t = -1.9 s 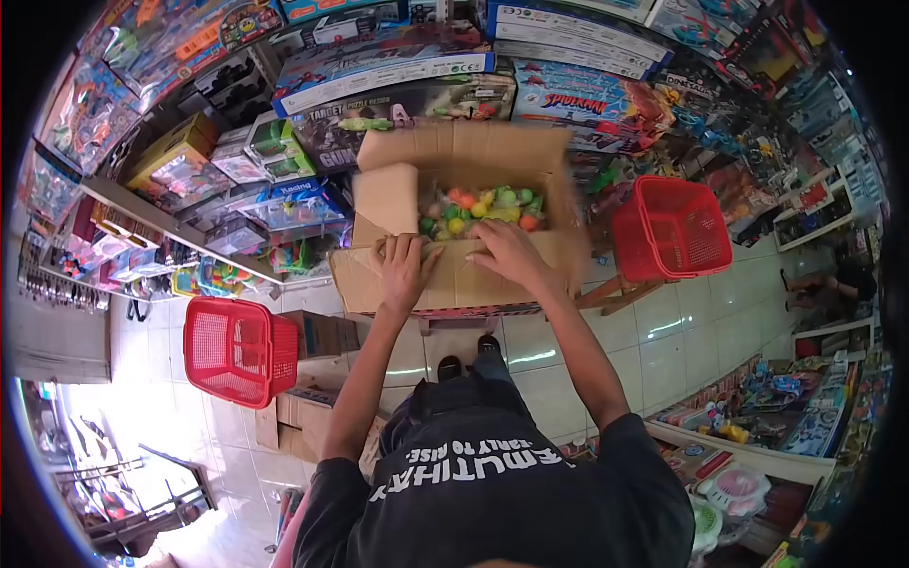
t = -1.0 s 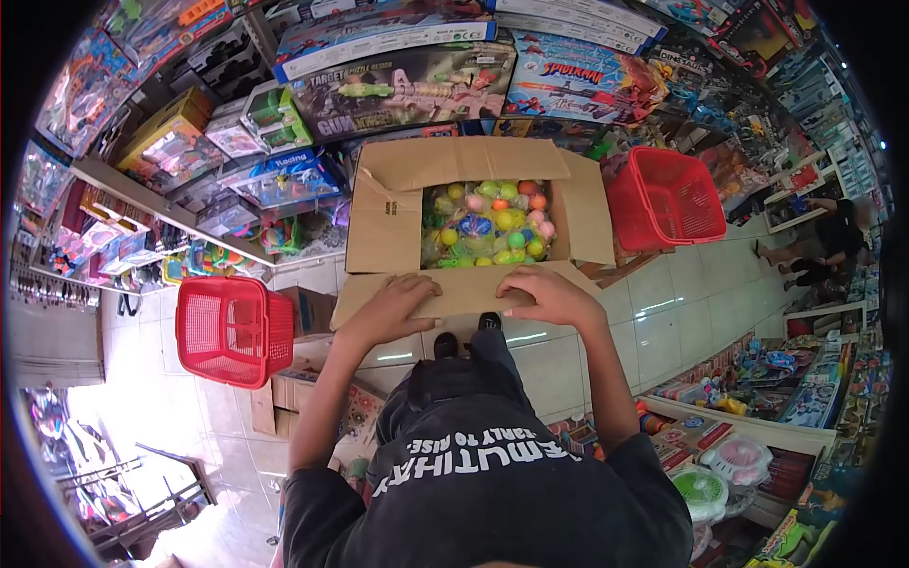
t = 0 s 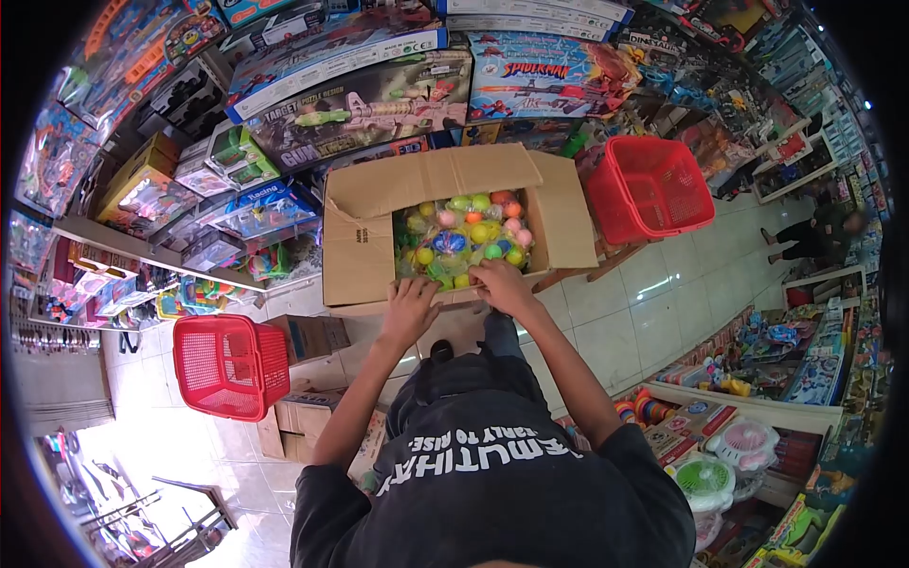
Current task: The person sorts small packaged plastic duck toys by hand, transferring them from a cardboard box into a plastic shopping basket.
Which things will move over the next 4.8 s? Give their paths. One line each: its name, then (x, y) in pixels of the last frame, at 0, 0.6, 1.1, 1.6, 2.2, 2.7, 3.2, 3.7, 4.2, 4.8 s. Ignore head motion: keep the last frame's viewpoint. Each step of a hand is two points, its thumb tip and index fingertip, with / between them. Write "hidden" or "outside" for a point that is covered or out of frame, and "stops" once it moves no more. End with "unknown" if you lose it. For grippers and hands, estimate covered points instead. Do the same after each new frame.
cardboard box: (452, 230) (463, 203) (479, 177) (470, 183) (456, 194) (429, 199) (406, 203) (401, 202) (420, 215) (423, 217)
left hand: (439, 305)/(437, 285) (451, 224)/(434, 204) (465, 153)/(441, 130) (471, 131)/(451, 100) (415, 193)/(387, 169) (371, 213)/(341, 191) (324, 195)/(312, 188) (273, 210)/(263, 198) (339, 249)/(322, 238) (331, 273)/(320, 253)
right hand: (483, 287)/(478, 280) (519, 186)/(518, 169) (525, 125)/(517, 121) (514, 103)/(511, 103) (520, 129)/(526, 118) (415, 143)/(406, 113) (325, 137)/(323, 130) (333, 121)/(320, 115) (359, 159)/(345, 143) (411, 160)/(402, 142)

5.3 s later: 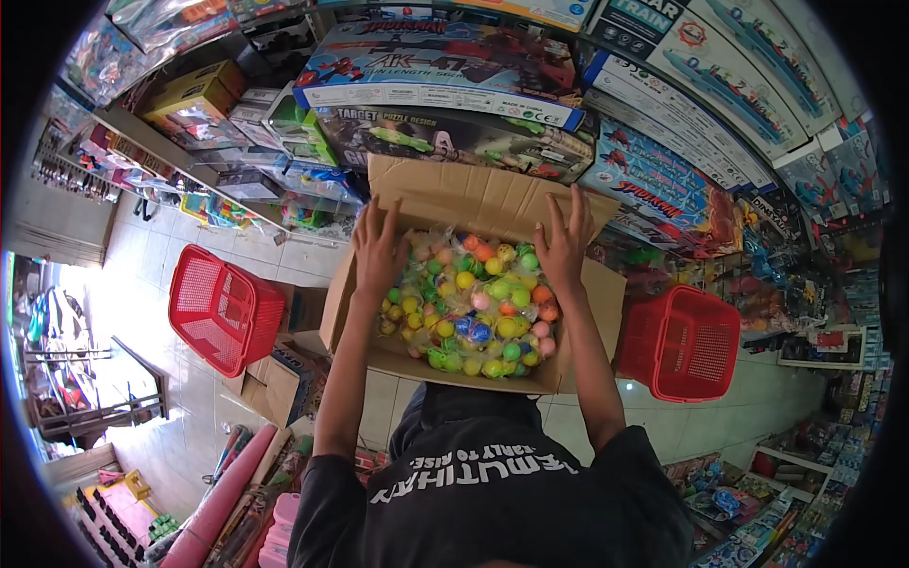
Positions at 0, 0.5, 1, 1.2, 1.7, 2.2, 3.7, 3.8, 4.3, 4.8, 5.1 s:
bagged orange toy duck: (545, 302) (545, 302) (545, 302) (545, 302) (545, 302) (545, 302) hidden hidden (539, 298) (535, 320) (534, 343)
bagged lime-green toy duck: (518, 295) (518, 295) (518, 295) (518, 295) (518, 295) (518, 295) (518, 295) (500, 296) (471, 280) (483, 293) (508, 311)
left hand: (405, 233)/(394, 199) (433, 228)/(427, 192) (485, 239)/(474, 208) (493, 235)/(476, 199) unknown
right hand: (543, 225)/(553, 195) (558, 236)/(570, 212) (583, 237)/(587, 227) (583, 236)/(576, 233) (585, 230)/(578, 236) (584, 245)/(597, 237) (531, 318)/(539, 299) (525, 318)/(532, 297) (539, 316)/(542, 303) (548, 322)/(552, 314) (551, 350)/(555, 334)

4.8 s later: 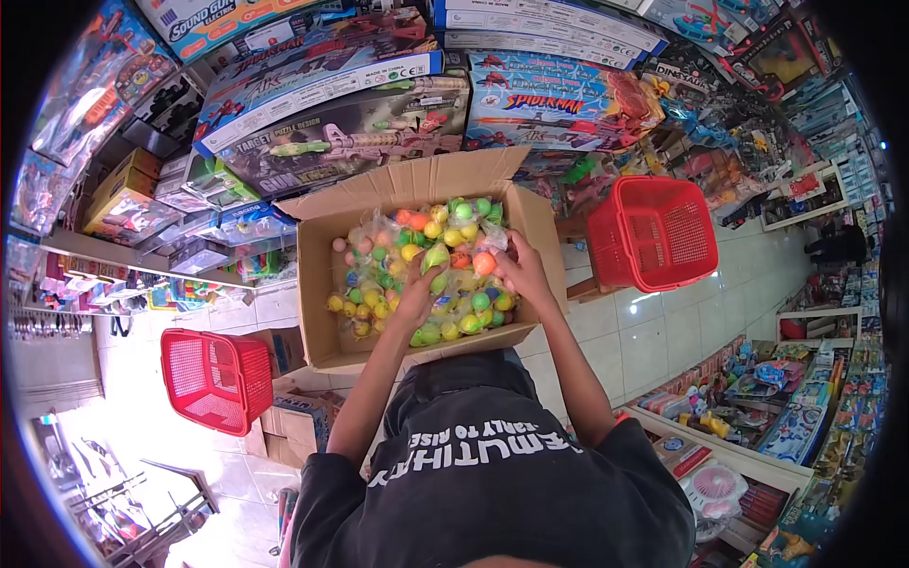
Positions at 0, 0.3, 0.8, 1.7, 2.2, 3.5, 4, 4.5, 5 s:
bagged orange toy duck: (486, 260) (492, 279) (588, 291) (664, 252) (619, 260) (630, 272) stops
bagged lime-green toy duck: (435, 260) (463, 265) (543, 283) (615, 269) (636, 217) (619, 244) (610, 265) stops
left hand: (442, 269)/(431, 250) (480, 267)/(470, 245) (584, 298)/(564, 266) (635, 259)/(632, 245) (654, 208)/(651, 196) (623, 251)/(610, 225) (605, 268)/(596, 254) (613, 267)/(604, 263) (616, 267)/(612, 261)
right hand: (496, 255)/(498, 246) (508, 279)/(506, 262) (595, 304)/(590, 288) (672, 262)/(670, 251) (616, 264)/(612, 264) (633, 246)/(625, 237) (623, 268)/(617, 262) (618, 268)/(612, 257) (617, 272)/(608, 262)

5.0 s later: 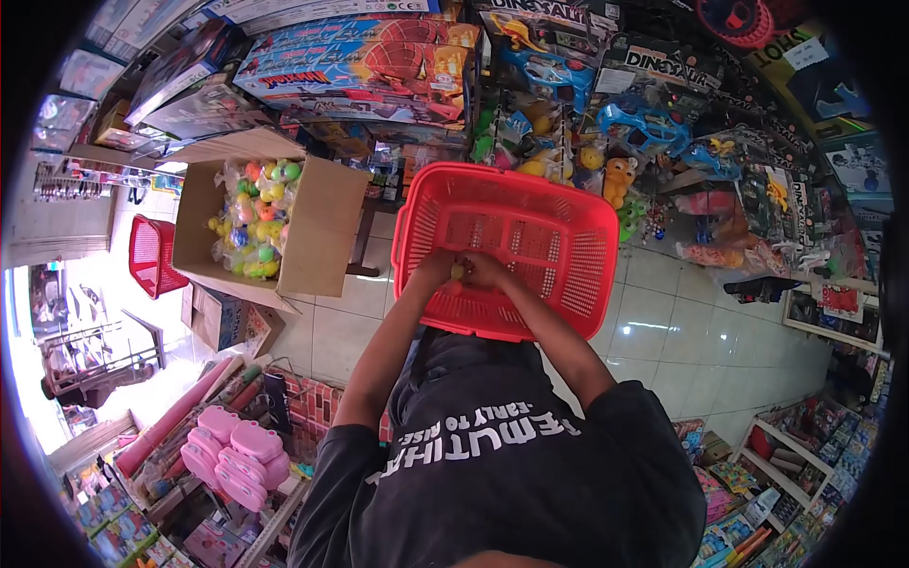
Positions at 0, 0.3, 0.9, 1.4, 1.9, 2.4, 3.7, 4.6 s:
bagged pink toy duck: (243, 214) (243, 214) (243, 214) (243, 214) (243, 214) (243, 211) (214, 221) (204, 262)
bagged blue toy duck: (239, 237) (239, 237) (239, 237) (239, 237) (239, 237) (239, 237) (236, 237) (197, 274)
left hand: (446, 274)/(451, 264) (428, 279)/(429, 271) (369, 352)/(369, 348) (326, 365)/(327, 363) (297, 369)/(306, 367) (219, 308)/(226, 311) (192, 220)/(206, 216) (181, 267)/(195, 256)
right hand: (458, 280)/(456, 264) (461, 273)/(460, 264) (366, 366)/(370, 358) (373, 332)/(380, 326) (251, 324)/(257, 323) (225, 222)/(224, 208) (235, 235)/(233, 219) (195, 269)/(196, 261)

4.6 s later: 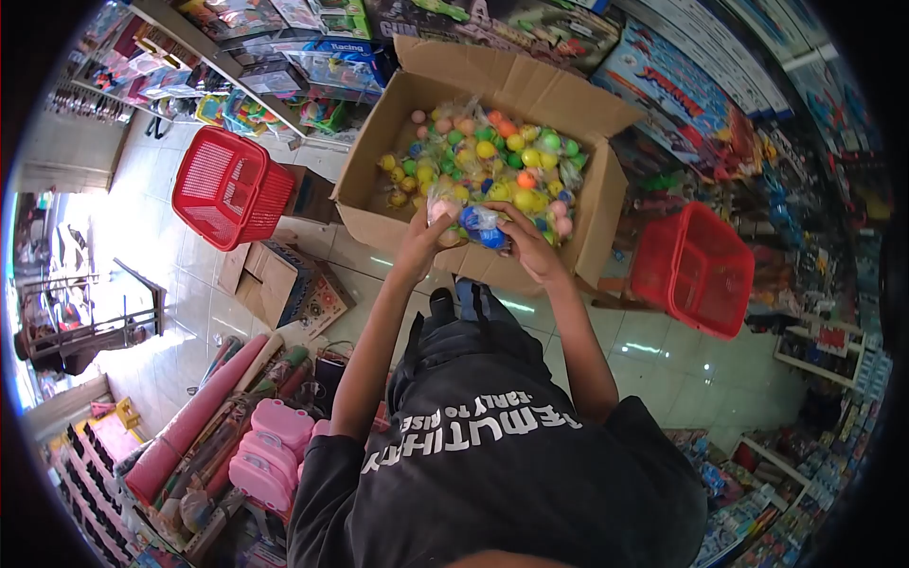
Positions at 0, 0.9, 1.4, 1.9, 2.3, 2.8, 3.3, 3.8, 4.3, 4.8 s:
bagged pink toy duck: (443, 212) (607, 299) (658, 305) (658, 257) (681, 233) (709, 244) (667, 248) (656, 253) (659, 257) (667, 259)
bagged blue toy duck: (483, 227) (620, 320) (687, 318) (648, 261) (638, 266) (645, 271) (644, 271) (635, 269) stops
left hand: (450, 209)/(453, 200) (632, 314)/(623, 301) (673, 307)/(667, 301) (667, 254)/(661, 242) (688, 230)/(681, 218) (714, 251)/(707, 232) (667, 249)/(668, 239) (652, 257)/(650, 255) (660, 255)/(650, 250) (665, 258)/(662, 250)
right hand: (499, 221)/(484, 208) (639, 330)/(638, 319) (705, 334)/(707, 328) (662, 263)/(665, 258) (650, 274)/(649, 264) (662, 276)/(655, 261) (664, 281)/(657, 264) (659, 262)/(659, 252) stops

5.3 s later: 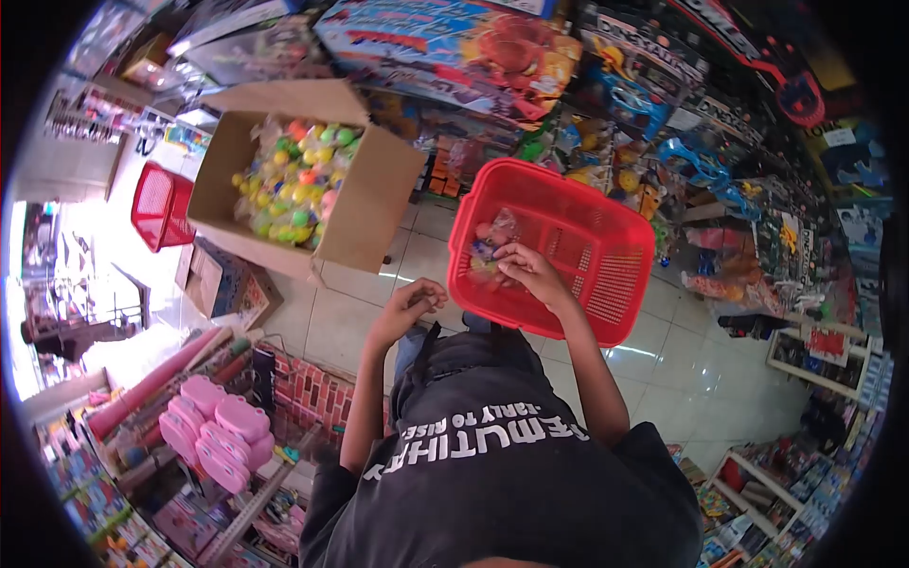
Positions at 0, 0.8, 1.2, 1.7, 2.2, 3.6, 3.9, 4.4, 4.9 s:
bagged yellow toy duck: hidden hidden hidden (232, 220) (246, 197) (222, 193) (222, 194) (205, 190) (220, 190)
bagged lime-green toy duck: hidden (298, 232) (298, 232) (298, 232) (298, 232) (275, 227) (270, 222) (251, 197) (243, 210)
left hand: (434, 302)/(443, 296) (330, 382)/(332, 379) (289, 339)/(293, 334) (232, 226)/(232, 214) (241, 204)/(246, 195) (216, 183)/(230, 184) (217, 184)/(231, 192) (203, 180)/(220, 175) (225, 197)/(234, 180)
right hand: (502, 265)/(497, 257) (435, 331)/(438, 332) (339, 315)/(345, 319) (273, 215)/(275, 208) (279, 219)/(278, 212) (259, 235)/(270, 220) (254, 226)/(265, 217) (243, 192)/(245, 185) (227, 208)/(240, 196)

